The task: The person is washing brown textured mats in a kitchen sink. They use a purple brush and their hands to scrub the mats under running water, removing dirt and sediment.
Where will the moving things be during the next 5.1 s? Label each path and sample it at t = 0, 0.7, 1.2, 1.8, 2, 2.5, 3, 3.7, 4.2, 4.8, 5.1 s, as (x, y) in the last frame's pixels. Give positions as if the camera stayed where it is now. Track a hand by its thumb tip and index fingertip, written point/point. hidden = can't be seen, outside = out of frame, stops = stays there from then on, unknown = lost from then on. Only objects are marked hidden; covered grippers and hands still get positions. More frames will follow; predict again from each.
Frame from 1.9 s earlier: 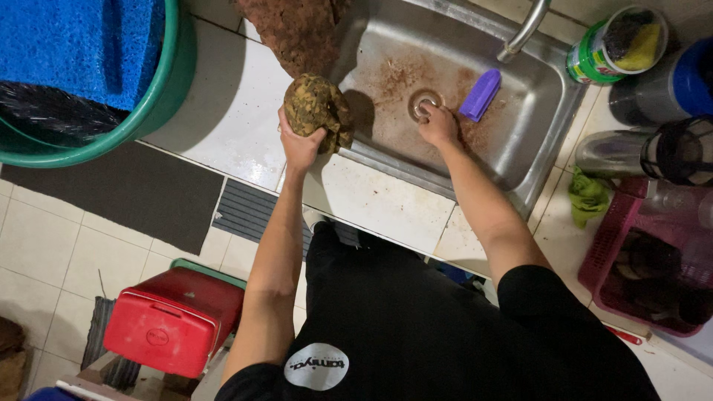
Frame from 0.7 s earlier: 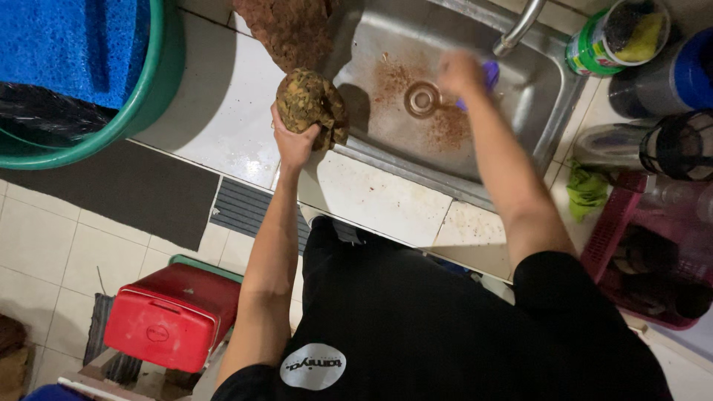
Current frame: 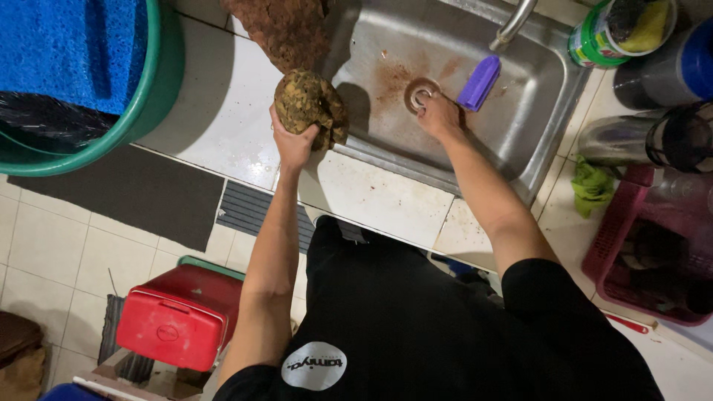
brown mottled mat: (310, 106) (309, 105) (309, 106) (309, 104) (309, 105) (309, 105) (308, 103) (321, 106) (457, 101) (446, 67) (457, 95)
purple scrub brush: (479, 84) (479, 84) (479, 84) (479, 84) (479, 84) (479, 84) (487, 90) (515, 115) stops
left hand: (316, 123)/(284, 94) (315, 124)/(285, 96) (314, 124)/(284, 97) (314, 122)/(284, 94) (314, 123)/(284, 94) (314, 122)/(285, 93) (312, 121)/(284, 92) (326, 124)/(294, 89) (434, 112)/(429, 110) (402, 90)/(411, 59) (430, 110)/(430, 104)
right hand: (421, 111)/(419, 99) (426, 109)/(422, 94) (424, 108)/(420, 93) (427, 111)/(426, 99) (427, 111)/(425, 100) (443, 104)/(443, 101) (486, 95)/(508, 79) (511, 48)/(520, 39) outside (481, 76)/(478, 64) (465, 86)/(455, 86)

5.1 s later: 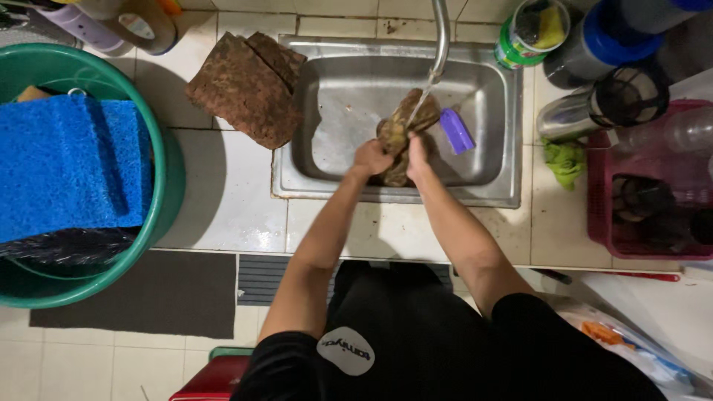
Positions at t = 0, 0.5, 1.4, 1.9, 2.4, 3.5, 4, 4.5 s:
brown mottled mat: (405, 131) (394, 131) (400, 128) (390, 126) (397, 124) (415, 120) (415, 120) (397, 121)
purple scrub brush: (456, 130) (469, 125) (493, 116) (462, 125) (431, 110) (462, 121) (459, 128) (428, 120)
left hand: (389, 151)/(387, 146) (341, 136)/(341, 124) (431, 167)/(429, 137) (409, 158)/(405, 141) (361, 176)/(340, 139) (413, 121)/(424, 140) (427, 119)/(427, 142) (382, 171)/(373, 161)
right hand: (409, 123)/(402, 125) (441, 119)/(461, 110) (494, 131)/(501, 133) (452, 134)/(465, 138) (423, 127)/(441, 120) (450, 120)/(462, 122) (426, 120)/(408, 132) (421, 135)/(435, 126)

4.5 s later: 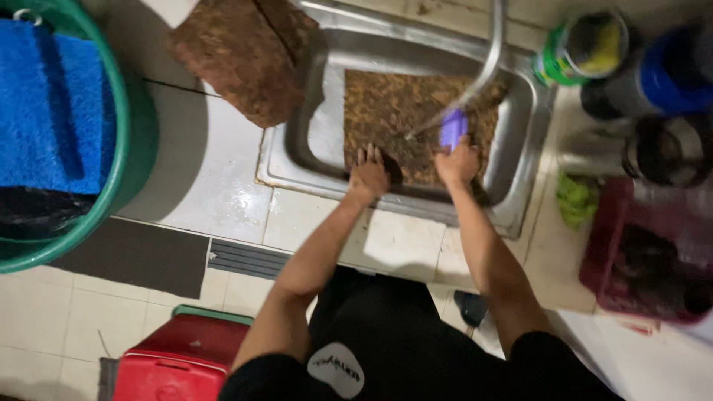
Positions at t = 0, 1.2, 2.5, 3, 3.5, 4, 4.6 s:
brown mottled mat: (418, 126) (425, 123) (451, 126) (427, 127) (426, 128) (422, 129) (415, 129)
purple scrub brush: (452, 127) (416, 102) (495, 138) (472, 145) (388, 130) (487, 146) (487, 146)
left hand: (390, 173)/(383, 159) (383, 184)/(379, 186) (393, 163)/(380, 114) (363, 139)/(348, 120) (370, 161)/(355, 112) (374, 161)/(354, 112) (371, 158)/(351, 108)
right hand: (441, 143)/(458, 135) (396, 118)/(412, 121) (478, 146)/(492, 158) (458, 148)/(471, 158) (384, 142)/(395, 144) (516, 112)/(524, 108) (467, 93)/(465, 84)

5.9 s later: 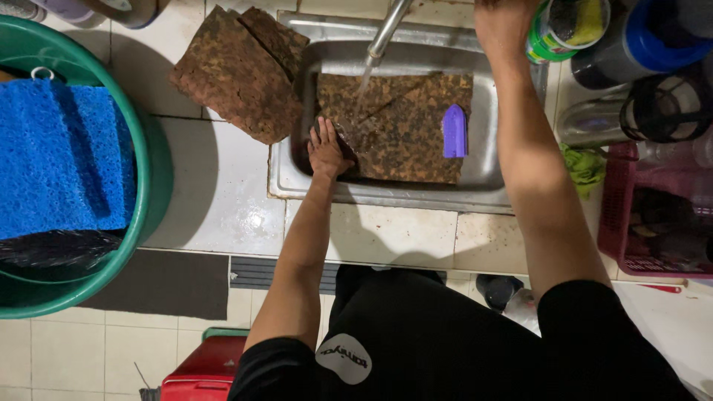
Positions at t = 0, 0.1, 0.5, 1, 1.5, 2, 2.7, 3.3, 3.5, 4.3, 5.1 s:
purple scrub brush: (453, 131) (453, 131) (454, 127) (383, 99) (347, 97) (486, 103) (497, 120) (475, 126) (434, 119) (372, 120) (322, 93)
left hand: (354, 165)/(325, 119) (354, 166)/(326, 120) (354, 165)/(327, 122) (352, 167)/(326, 120) (354, 167)/(327, 121) (355, 165)/(328, 120) (354, 163)/(326, 117) (355, 164)/(331, 116) (355, 165)/(328, 120) (365, 159)/(342, 130) (349, 167)/(340, 148)

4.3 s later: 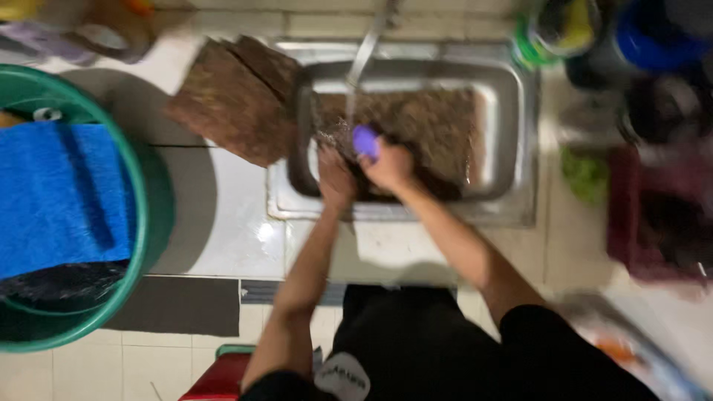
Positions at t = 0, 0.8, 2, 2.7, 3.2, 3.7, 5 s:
brown mottled mat: (399, 139) (392, 138) (411, 145) (416, 144) (419, 145) (418, 141) (416, 136)
purple scrub brush: (365, 140) (319, 118) (494, 125) (486, 140) (373, 137) (453, 128) (431, 131)
left hand: (363, 178)/(339, 150) (348, 186)/(338, 167) (356, 153)/(344, 127) (362, 163)/(339, 124) (365, 179)/(345, 128) (391, 150)/(382, 147) (441, 144)/(419, 149)
right hand: (365, 150)/(375, 154) (323, 130)/(334, 120) (482, 133)/(501, 139) (471, 147)/(485, 157) (369, 149)/(385, 145) (443, 149)/(461, 138) (439, 175)/(461, 133)

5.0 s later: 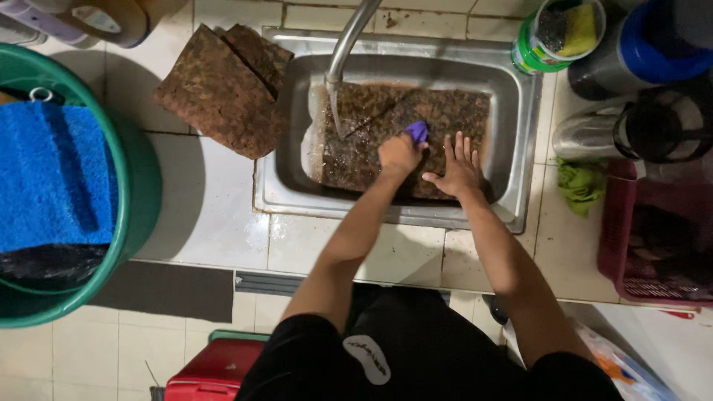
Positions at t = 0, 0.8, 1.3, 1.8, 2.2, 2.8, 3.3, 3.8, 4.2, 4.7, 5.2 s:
purple scrub brush: (417, 133) (431, 128) (329, 117) (413, 123) (354, 91) (415, 143) (312, 133) (383, 164) (316, 148) (376, 160) (360, 147)
left hand: (426, 146)/(404, 150) (440, 141)/(420, 142) (342, 120)/(326, 128) (422, 136)/(405, 142) (364, 99)/(350, 107) (423, 154)/(406, 154) (326, 137)/(308, 144) (390, 178)/(372, 175) (327, 157)/(308, 157) (383, 173)/(368, 171) (365, 170)/(352, 168)

